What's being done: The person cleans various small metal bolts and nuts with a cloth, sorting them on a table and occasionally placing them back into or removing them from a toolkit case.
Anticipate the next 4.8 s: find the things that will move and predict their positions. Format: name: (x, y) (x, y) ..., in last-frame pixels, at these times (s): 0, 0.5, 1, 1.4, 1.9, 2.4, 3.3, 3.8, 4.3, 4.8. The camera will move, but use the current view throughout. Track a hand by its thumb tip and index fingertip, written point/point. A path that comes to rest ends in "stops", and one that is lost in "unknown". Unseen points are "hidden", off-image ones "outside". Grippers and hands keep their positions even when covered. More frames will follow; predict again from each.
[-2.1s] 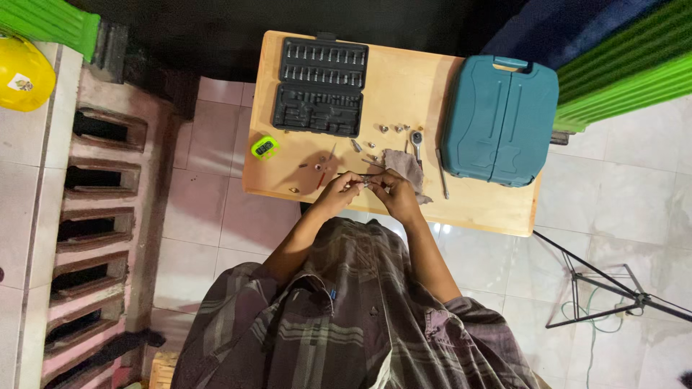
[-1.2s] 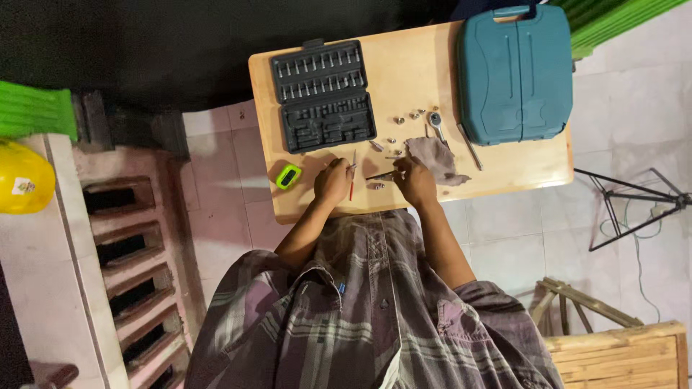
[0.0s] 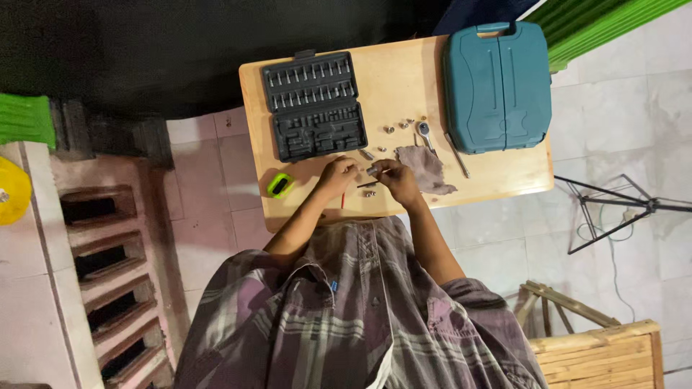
chrome socket: (372, 171) (361, 164) (308, 142) (279, 121) (276, 120) (293, 113) stops
chrome socket: hidden hidden hidden hidden hidden hidden (346, 189) (328, 176) (326, 151) (310, 101)
left hand: (358, 168)/(360, 168) (357, 162)/(361, 172) (297, 147)/(307, 159) (257, 153)/(261, 160) (250, 156)/(253, 168) (284, 165)/(285, 161) (337, 189)/(333, 184) (331, 172)/(335, 170) (320, 156)/(324, 158) (304, 144)/(306, 146)
right hand: (378, 175)/(375, 168) (367, 166)/(365, 160) (310, 149)/(312, 134) (284, 123)/(285, 119) (283, 127)/(283, 118) (317, 139)/(317, 134) (355, 184)/(355, 173) (334, 182)/(333, 167) (336, 161)/(340, 147) (326, 114)/(326, 108)

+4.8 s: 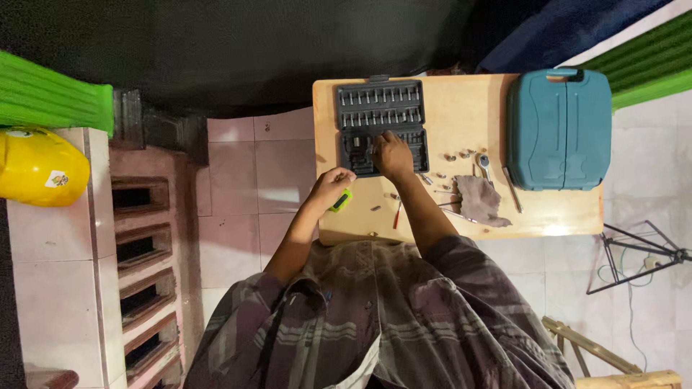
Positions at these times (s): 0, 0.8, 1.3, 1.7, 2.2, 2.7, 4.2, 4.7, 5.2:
chrome socket: (371, 143) (359, 141) (355, 143) (355, 143) (364, 148) hidden (380, 154) stops
left hand: (353, 177)/(353, 179) (340, 181)/(341, 181) (350, 183)/(349, 184) (345, 179)/(344, 179) (351, 157)/(350, 148) (351, 152)/(352, 151) (352, 152)/(356, 150) (353, 150)/(355, 142) (345, 149)/(341, 150)
right hand: (376, 151)/(377, 145) (362, 150)/(363, 134) (376, 155)/(381, 146) (389, 167)/(391, 160) (370, 158)/(372, 149) (367, 147)/(368, 145) (379, 156)/(385, 152) stops

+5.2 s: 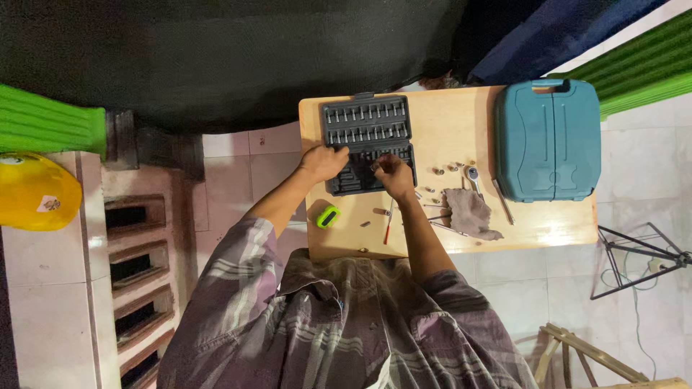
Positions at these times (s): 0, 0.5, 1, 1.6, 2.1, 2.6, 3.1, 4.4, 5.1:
grey-brown cleaning cloth: (468, 213) (468, 213) (468, 213) (468, 213) (468, 213) (468, 213) (468, 213) (448, 204) (457, 214)
chrome socket: hidden (324, 175) (317, 175) (332, 168) (360, 157) (351, 158) (343, 163) stops
chrome socket: (375, 166) (349, 155) (345, 157) (338, 163) stops
left hand: (339, 161)/(335, 162) (326, 181)/(323, 172) (321, 183)/(320, 172) (332, 174)/(334, 170) (338, 170)/(339, 162) (325, 183)/(326, 177) (325, 181)/(326, 175) (371, 217)/(372, 209) (374, 215)/(370, 203)
right hand: (378, 168)/(379, 163) (351, 159)/(350, 151) (348, 163)/(344, 149) (350, 172)/(350, 155) (361, 171)/(361, 156) (358, 164)/(360, 158) (355, 164)/(357, 158) (418, 212)/(419, 200) (416, 227)/(416, 219)

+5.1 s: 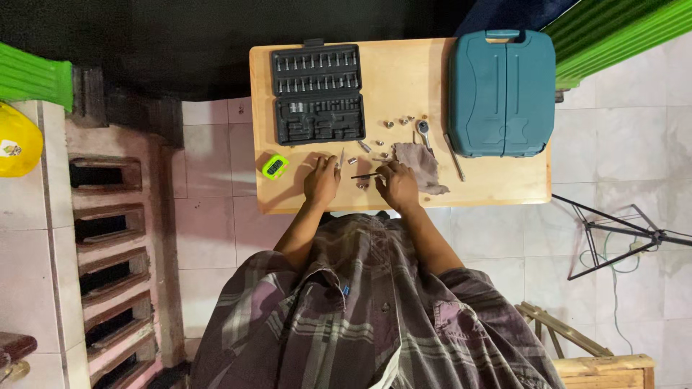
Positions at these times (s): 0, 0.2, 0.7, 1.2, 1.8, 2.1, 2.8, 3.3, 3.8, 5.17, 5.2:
grey-brown cleaning cloth: (418, 166) (420, 165) (418, 163) (370, 170) (369, 171) (367, 168) (370, 163) (370, 166) (373, 163) (368, 176) (366, 176)
left hand: (339, 171)/(335, 158) (339, 172)/(336, 167) (359, 161)/(362, 157) (366, 163)/(375, 158) (363, 167)/(362, 172) (355, 154)/(345, 143) (364, 160)/(371, 159) (365, 161)/(369, 160) (366, 161)/(367, 163) (367, 173)/(368, 156) (366, 172)/(368, 154)
right hand: (378, 180)/(378, 172) (395, 178)/(401, 166) (423, 166)/(430, 161) (386, 177)/(376, 166) (381, 168)/(384, 156) (382, 164)/(382, 160) (370, 168)/(378, 164) (378, 169)/(378, 164) (375, 174)/(381, 161) (384, 168)/(381, 154) (384, 167)/(381, 154)

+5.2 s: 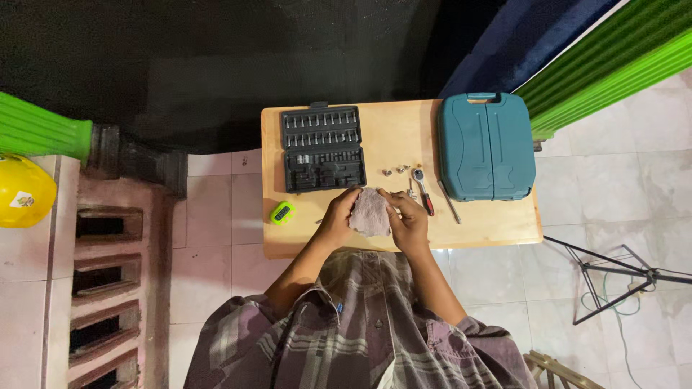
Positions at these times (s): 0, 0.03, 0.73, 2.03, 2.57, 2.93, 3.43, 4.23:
grey-brown cleaning cloth: (370, 212) (369, 212) (387, 191) (368, 229) (361, 236) (378, 220) (358, 228) (374, 218)
chrome socket: hidden hidden (374, 197) (372, 202) (371, 208) (370, 212) (366, 206) (361, 198)
left hand: (368, 210)/(369, 194) (367, 209)/(369, 193) (370, 205)/(371, 201) (366, 206)/(369, 201) (364, 213)/(370, 215) (364, 211)/(367, 211) (366, 205)/(369, 209) (364, 202)/(367, 198)
right hand: (384, 204)/(381, 192) (384, 204)/(381, 193) (391, 205)/(397, 195) (379, 211)/(378, 204) (378, 222)/(379, 210) (396, 210)/(396, 200) (371, 219)/(380, 212) (391, 211)/(390, 200)

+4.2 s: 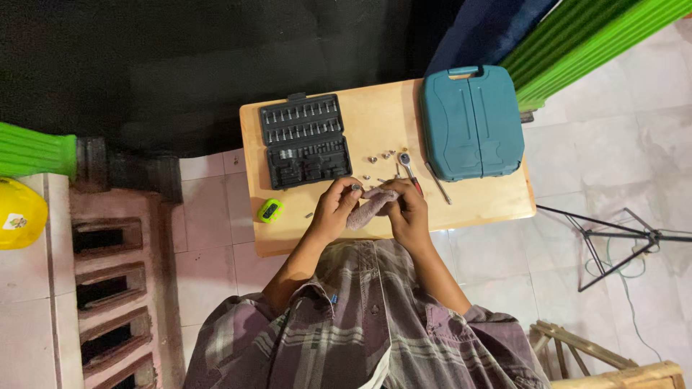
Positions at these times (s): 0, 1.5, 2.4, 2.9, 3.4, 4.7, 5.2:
grey-brown cleaning cloth: (370, 206) (418, 203) (384, 201) (397, 205) (384, 201) (396, 211) (382, 212)
chrome socket: (356, 188) (351, 184) (371, 194) (377, 198) (374, 201) (383, 206) (376, 206)
left hand: (359, 192)/(362, 187) (345, 187)/(349, 180) (369, 197)/(374, 191) (371, 199)/(373, 194) (367, 201)/(370, 198) (376, 209)/(375, 204) (368, 202)/(369, 209)
right hand: (387, 198)/(384, 187) (417, 194)/(425, 206) (383, 204)/(389, 196) (390, 201)/(395, 196) (382, 207)/(382, 203) (390, 211)/(399, 200) (382, 215)/(385, 205)

